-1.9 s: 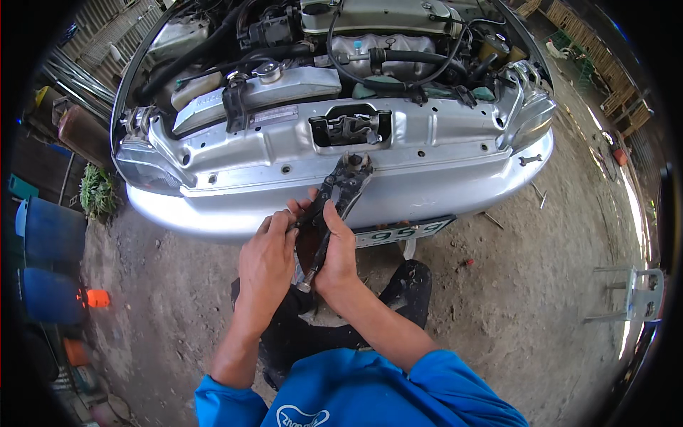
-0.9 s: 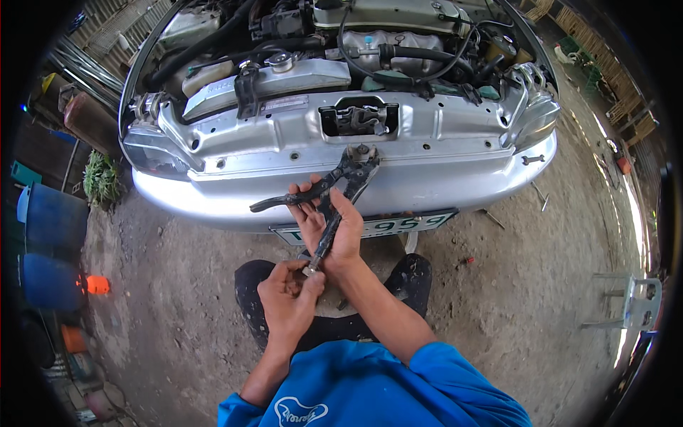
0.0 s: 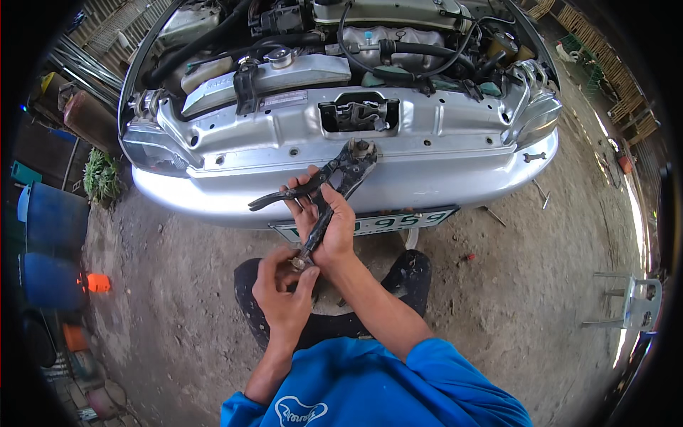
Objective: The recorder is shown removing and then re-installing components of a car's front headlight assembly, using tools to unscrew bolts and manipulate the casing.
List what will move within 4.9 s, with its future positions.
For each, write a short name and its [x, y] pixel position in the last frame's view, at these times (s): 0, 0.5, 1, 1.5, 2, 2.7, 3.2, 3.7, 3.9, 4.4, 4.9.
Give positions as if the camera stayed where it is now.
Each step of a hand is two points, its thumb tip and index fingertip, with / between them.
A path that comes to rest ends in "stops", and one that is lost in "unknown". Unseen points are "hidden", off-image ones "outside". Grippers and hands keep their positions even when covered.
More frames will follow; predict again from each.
black locking pliers: [330, 188] [330, 187] [333, 187] [334, 190] [335, 190] [338, 191] [341, 190] [352, 196] [398, 194] [396, 195] [419, 193]
left hand: [306, 263]/[297, 254] [302, 261]/[295, 252] [307, 267]/[296, 255] [319, 268]/[306, 258] [321, 269]/[309, 258] [325, 270]/[314, 260] [320, 280]/[297, 270] [307, 273]/[295, 264] [324, 274]/[316, 264] [405, 214]/[418, 225] [397, 236]/[398, 266]
right hand: [326, 188]/[313, 170] [326, 185]/[315, 167] [325, 186]/[316, 169] [331, 187]/[320, 174] [332, 188]/[319, 177] [335, 187]/[321, 175] [341, 179]/[323, 174] [360, 182]/[337, 182] [397, 180]/[375, 191] [388, 189]/[389, 202] [422, 186]/[428, 201]

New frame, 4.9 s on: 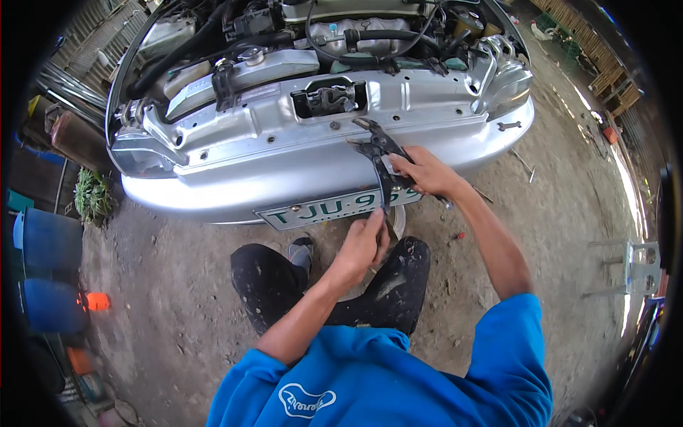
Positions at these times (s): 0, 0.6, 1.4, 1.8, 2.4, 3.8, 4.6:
black locking pliers: [391, 164] [446, 292] [436, 301] stops
left hand: [374, 208]/[379, 237] [331, 126]/[327, 117] [320, 118]/[311, 112] [327, 120]/[304, 121] [327, 117]/[325, 111] [344, 123]/[325, 120] [340, 110]/[329, 103]
right hand: [393, 157]/[402, 173] [455, 289]/[445, 296] [445, 284]/[443, 285] [432, 256]/[434, 252] [429, 253]/[430, 250] [501, 124]/[500, 115] [400, 226]/[401, 226]

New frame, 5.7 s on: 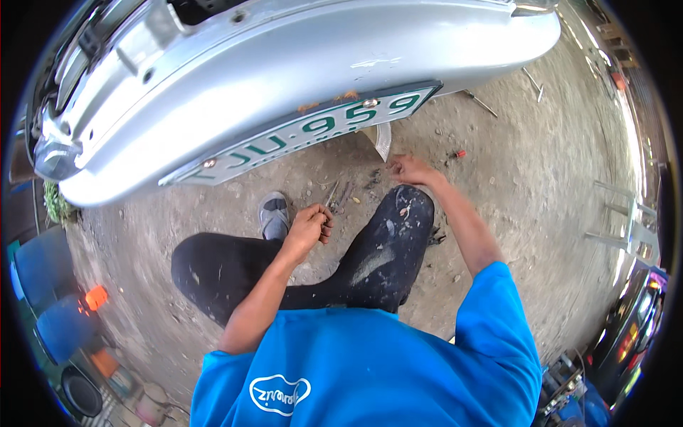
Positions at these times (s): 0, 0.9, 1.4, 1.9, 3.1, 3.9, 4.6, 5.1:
left hand: [325, 217]/[332, 220] [332, 225]/[336, 228] [350, 226]/[353, 228] [337, 232]/[338, 234] outside outside outside outside
right hand: [387, 179]/[387, 169] [374, 189]/[376, 185] [415, 182]/[412, 186] [373, 171]/[376, 167] [461, 376]/[439, 392] outside outside outside

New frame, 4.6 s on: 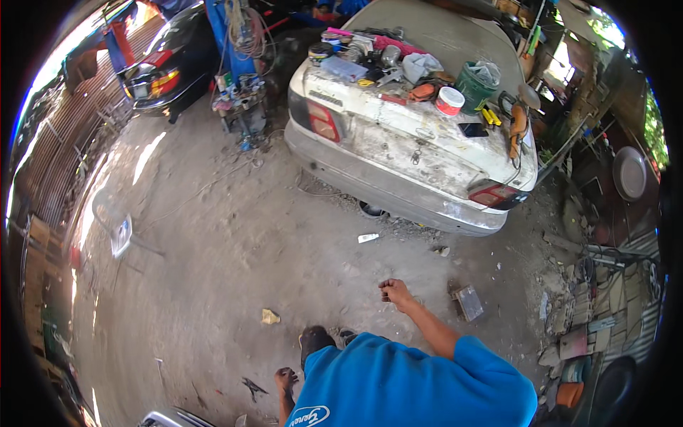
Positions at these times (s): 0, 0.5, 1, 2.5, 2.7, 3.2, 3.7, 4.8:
left hand: [291, 370]/[290, 369] [289, 342]/[290, 342] [280, 310]/[280, 310] [332, 318]/[330, 319] [337, 320]/[336, 320] [386, 380]/[385, 379] [420, 351]/[420, 349] outside
right hand: [381, 288]/[379, 288] [400, 181]/[396, 181] [409, 91]/[408, 90] [395, 95]/[391, 89] [383, 193]/[375, 188] [352, 260]/[350, 259] [303, 328]/[302, 328] outside/[308, 425]

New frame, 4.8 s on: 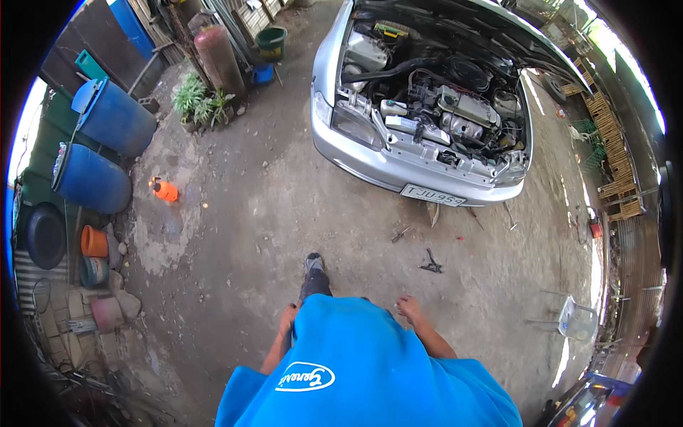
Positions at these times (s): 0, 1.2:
left hand: [302, 306]/[295, 310] [288, 150]/[286, 155]
right hand: [394, 300]/[394, 299] [371, 185]/[370, 192]

